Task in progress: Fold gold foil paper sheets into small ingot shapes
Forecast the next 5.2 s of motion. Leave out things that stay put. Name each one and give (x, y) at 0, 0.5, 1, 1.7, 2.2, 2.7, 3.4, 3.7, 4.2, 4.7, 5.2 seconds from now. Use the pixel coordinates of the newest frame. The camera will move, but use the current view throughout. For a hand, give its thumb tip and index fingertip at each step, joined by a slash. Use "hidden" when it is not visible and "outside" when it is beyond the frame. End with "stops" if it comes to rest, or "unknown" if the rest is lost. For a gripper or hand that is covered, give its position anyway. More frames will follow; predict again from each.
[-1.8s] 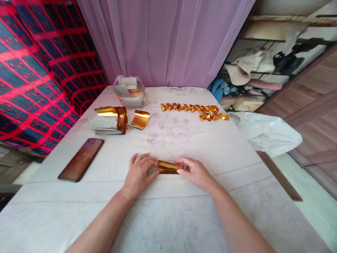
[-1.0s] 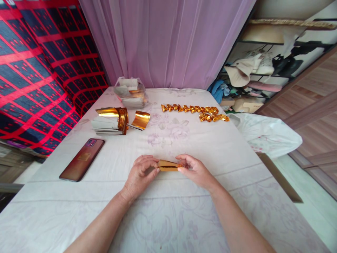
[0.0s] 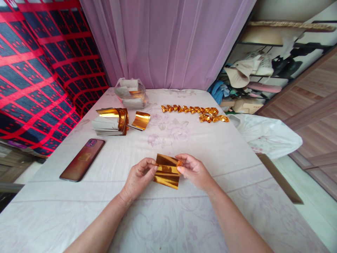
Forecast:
gold foil paper sheet: (167, 171) (167, 171) (166, 167) (166, 167) (165, 168) (166, 168) (169, 163) (167, 164) (163, 167) (160, 169) (162, 171)
left hand: (158, 167)/(156, 167) (157, 167)/(156, 154) (156, 165)/(153, 152) (156, 165)/(152, 152) (156, 164)/(152, 152) (156, 164)/(153, 153) (156, 167)/(156, 164) (157, 166)/(154, 166) (154, 161)/(151, 156) (152, 165)/(148, 145) (157, 167)/(155, 157)
right hand: (177, 168)/(174, 159) (176, 167)/(174, 159) (177, 164)/(177, 158) (178, 164)/(178, 162) (180, 166)/(173, 164) (180, 165)/(173, 165) (181, 164)/(180, 166) (177, 166)/(181, 167) (172, 178)/(169, 171) (167, 167)/(160, 156) (166, 161)/(164, 164)

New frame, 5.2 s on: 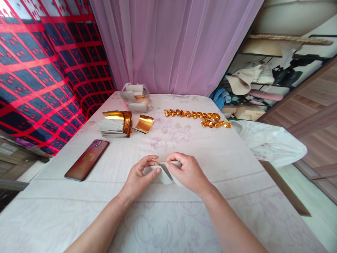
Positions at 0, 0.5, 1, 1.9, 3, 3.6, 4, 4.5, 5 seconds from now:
gold foil paper sheet: (165, 174) (166, 177) (169, 170) (172, 169) stops
left hand: (160, 169)/(158, 159) (161, 168)/(159, 147) (160, 166)/(155, 147) (169, 182)/(172, 173) (171, 188)/(172, 172) stops
right hand: (169, 164)/(167, 166) (170, 165)/(169, 168) (179, 167)/(180, 172) (183, 169)/(179, 167) (182, 173)/(172, 171) (186, 174)/(176, 172) (188, 177)/(175, 174) (183, 186)/(175, 172) (185, 182)/(175, 174)

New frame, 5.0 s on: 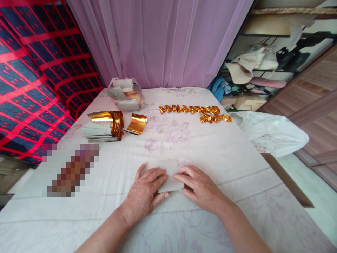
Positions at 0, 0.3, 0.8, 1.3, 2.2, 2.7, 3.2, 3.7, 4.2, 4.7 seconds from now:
left hand: (170, 196)/(169, 178) (167, 190)/(169, 178) (162, 182)/(165, 178) (159, 181)/(169, 176) (163, 186)/(169, 178) (170, 195)/(175, 180) (173, 199)/(175, 182) stops
right hand: (184, 187)/(173, 179) (181, 186)/(174, 180) (179, 176)/(178, 181) (179, 174)/(179, 179) (178, 171)/(180, 177) stops

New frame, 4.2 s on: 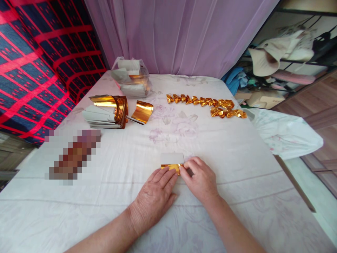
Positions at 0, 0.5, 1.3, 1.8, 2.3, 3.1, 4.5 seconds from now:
left hand: (176, 193)/(179, 174) (177, 193)/(179, 175) (177, 193)/(179, 174) (177, 193)/(178, 174) (177, 193)/(180, 175) (176, 191)/(178, 175) (166, 189)/(170, 172)
right hand: (183, 165)/(185, 172) (183, 165)/(185, 171) (184, 165)/(186, 164) (184, 166)/(182, 167) (183, 166)/(181, 168) (184, 171)/(181, 167) (178, 166)/(174, 166)

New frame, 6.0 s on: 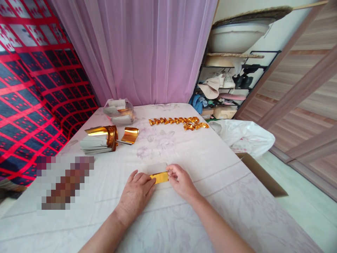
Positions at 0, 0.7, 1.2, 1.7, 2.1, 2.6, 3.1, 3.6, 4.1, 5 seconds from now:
left hand: (153, 186)/(156, 181) (152, 187)/(156, 180) (151, 185)/(156, 177) (152, 181)/(157, 178) (155, 181)/(159, 182) (156, 185)/(156, 188) (155, 186)/(156, 188) (153, 187)/(155, 188) stops
right hand: (172, 177)/(166, 170) (165, 181)/(160, 176) (164, 180)/(160, 177) (161, 179)/(161, 180) (164, 177)/(164, 180) (164, 183)/(161, 187) (162, 186)/(159, 186) (163, 183)/(163, 187) stops

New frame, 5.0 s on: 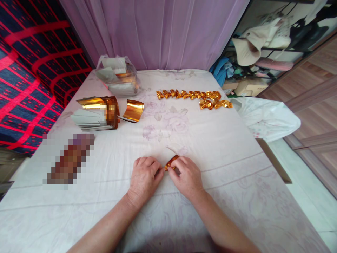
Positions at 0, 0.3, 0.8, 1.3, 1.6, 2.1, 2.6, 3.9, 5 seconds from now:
left hand: (162, 167)/(159, 172) (162, 167)/(159, 171) (162, 168)/(159, 171) (162, 168)/(159, 170) (163, 168)/(166, 166) (163, 168)/(167, 165) (165, 167)/(167, 165) (161, 163)/(166, 163) (165, 169)/(162, 165)
right hand: (171, 165)/(172, 170) (171, 165)/(172, 169) (171, 165)/(172, 169) (171, 165)/(172, 168) (172, 166)/(172, 167) (170, 166)/(172, 166) (177, 166)/(173, 166) (174, 167)/(168, 164) (171, 173)/(167, 167)

